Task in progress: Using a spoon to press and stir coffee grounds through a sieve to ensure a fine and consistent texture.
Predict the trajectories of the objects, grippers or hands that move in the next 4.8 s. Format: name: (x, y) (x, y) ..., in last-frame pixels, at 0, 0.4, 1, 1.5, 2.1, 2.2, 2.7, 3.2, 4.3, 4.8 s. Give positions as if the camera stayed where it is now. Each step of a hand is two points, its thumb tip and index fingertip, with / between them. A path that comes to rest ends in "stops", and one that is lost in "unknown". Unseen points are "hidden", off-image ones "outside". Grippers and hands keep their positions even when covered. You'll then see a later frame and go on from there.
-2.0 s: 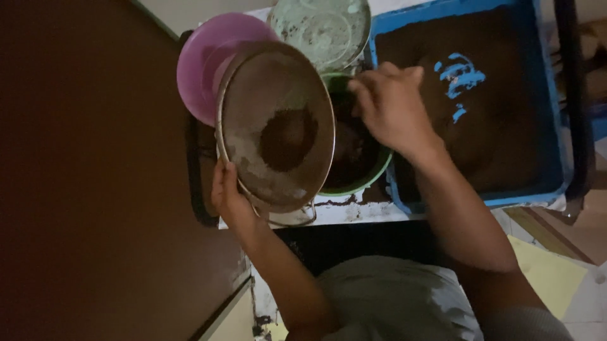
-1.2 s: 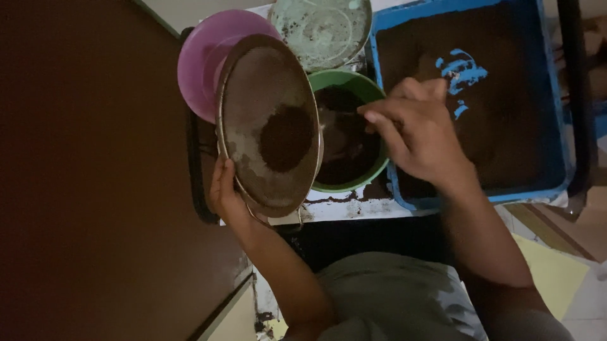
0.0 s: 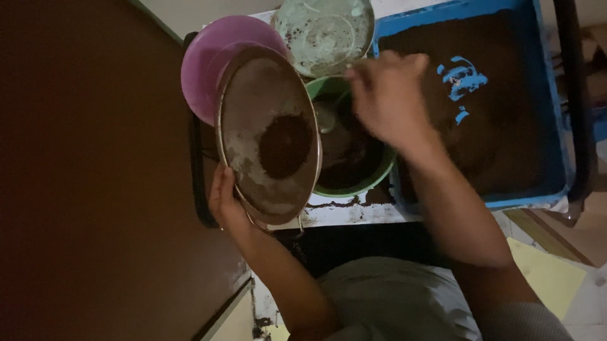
metal spoon: (344, 93) (359, 92) (365, 103) (343, 90) (351, 104) (360, 101) (365, 123) (348, 102) (344, 80) (348, 93)
right hand: (354, 77)/(348, 75) (370, 77)/(371, 74) (366, 91)/(373, 97) (348, 68)/(351, 80) (357, 90)/(359, 94) (372, 79)/(370, 85) (366, 102)/(365, 109) (349, 71)/(349, 81) (349, 53)/(353, 58) (326, 107)/(327, 106)

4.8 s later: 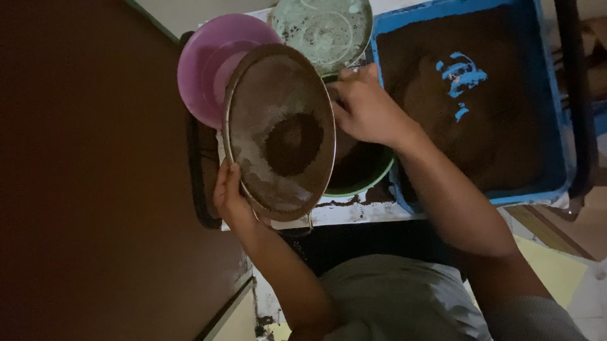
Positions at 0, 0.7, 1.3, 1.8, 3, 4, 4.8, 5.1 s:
metal spoon: (348, 92) (353, 110) (364, 111) (363, 98) (368, 96) (352, 102) (360, 112) (357, 109)
right hand: (326, 106)/(327, 106) (351, 92)/(355, 101) (369, 97)/(368, 100) (365, 76)/(371, 82) (372, 68)/(374, 78) (353, 82)/(355, 78) (368, 109)/(368, 113) (356, 103)/(360, 108)

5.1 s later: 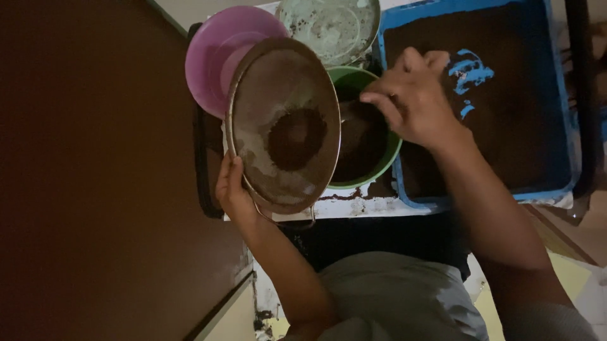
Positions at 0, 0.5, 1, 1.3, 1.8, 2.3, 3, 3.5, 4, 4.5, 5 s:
round metal mesh sieve: (284, 126) (284, 124) (284, 126) (287, 124) (289, 125) (282, 128) (316, 127) (328, 136) stops
metal spoon: (362, 103) (371, 95) (359, 116) (368, 140) (400, 128) (384, 109) (473, 73) (341, 172) (355, 140) (400, 133) (445, 109)
left hand: (234, 161)/(232, 146) (239, 157)/(235, 144) (237, 159)/(234, 147) (236, 158)/(233, 146) (239, 161)/(237, 145) (234, 164)/(232, 150) (252, 161)/(247, 144) (263, 153)/(260, 140) (271, 154)/(263, 138) stops
right hand: (362, 96)/(365, 102) (384, 95)/(379, 97) (361, 121)/(362, 122) (379, 152)/(376, 150) (432, 107)/(422, 116) (397, 79)/(399, 93) outside/(580, 112) (379, 184)/(367, 182) (378, 157)/(372, 156) (461, 161)/(458, 165) (497, 147)/(488, 137)

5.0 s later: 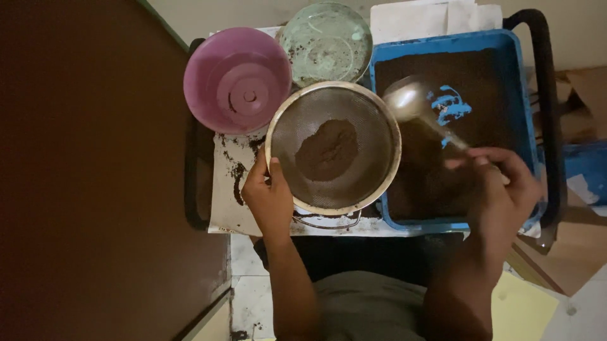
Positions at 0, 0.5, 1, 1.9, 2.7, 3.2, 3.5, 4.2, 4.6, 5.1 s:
metal spoon: (437, 128) (433, 136) (437, 151) (436, 153) (438, 155) (420, 118) (411, 133) (354, 128) (336, 132) (350, 136)
right hand: (482, 165)/(474, 156) (467, 176)/(461, 163) (473, 198)/(471, 174) (450, 199)/(437, 178) (460, 199)/(457, 177) (467, 163)/(469, 161) (477, 141)/(475, 160) (381, 147)/(368, 134) (344, 158)/(334, 143) (364, 167)/(352, 146)

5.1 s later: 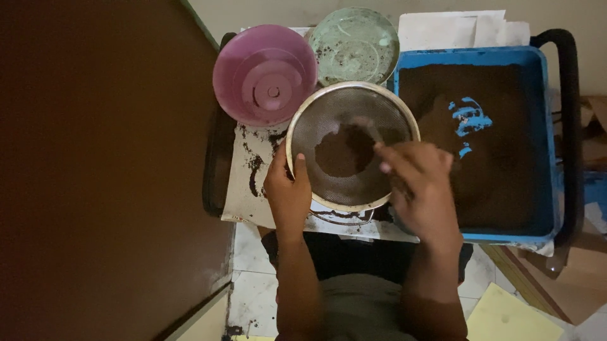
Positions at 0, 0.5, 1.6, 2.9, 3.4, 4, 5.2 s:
metal spoon: (374, 137) (363, 153) (352, 164) (376, 136) (357, 150) (349, 156) (366, 149)
right hand: (384, 169)/(376, 147) (381, 173)/(365, 165) (372, 177)/(361, 172) (388, 156)/(375, 146) (373, 169)/(361, 160) (371, 172)/(357, 167) (389, 168)/(375, 164)

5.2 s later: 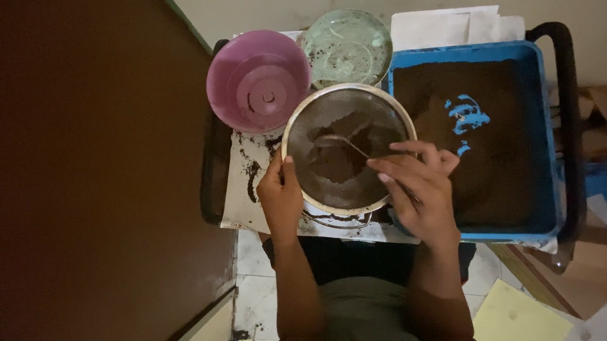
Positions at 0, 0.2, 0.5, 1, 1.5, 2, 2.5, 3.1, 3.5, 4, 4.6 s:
round metal mesh sieve: (349, 149) (349, 149) (350, 150) (350, 152) (351, 152) (349, 152) (349, 151) (349, 149) (349, 151) (354, 147) (338, 142)
metal spoon: (358, 151) (363, 148) (366, 154) (381, 140) (379, 141) (375, 146) (371, 148) (381, 132) (385, 141) (402, 147) (381, 131)
left hand: (286, 159)/(281, 144) (286, 160)/(282, 144) (287, 158)/(282, 144) (287, 159)/(282, 144) (289, 159)/(284, 145) (289, 162)/(282, 147) (288, 161)/(282, 145) (287, 162)/(281, 146) (289, 163)/(282, 147) (285, 158)/(280, 147) (292, 173)/(274, 159)
right hand: (382, 169)/(368, 165) (384, 168)/(370, 161) (388, 171)/(374, 166) (406, 158)/(391, 149) (404, 160)/(390, 152) (400, 165)/(387, 157) (395, 165)/(381, 158) (407, 164)/(394, 152) (408, 156)/(395, 151) (430, 165)/(416, 161) (403, 159)/(394, 151)

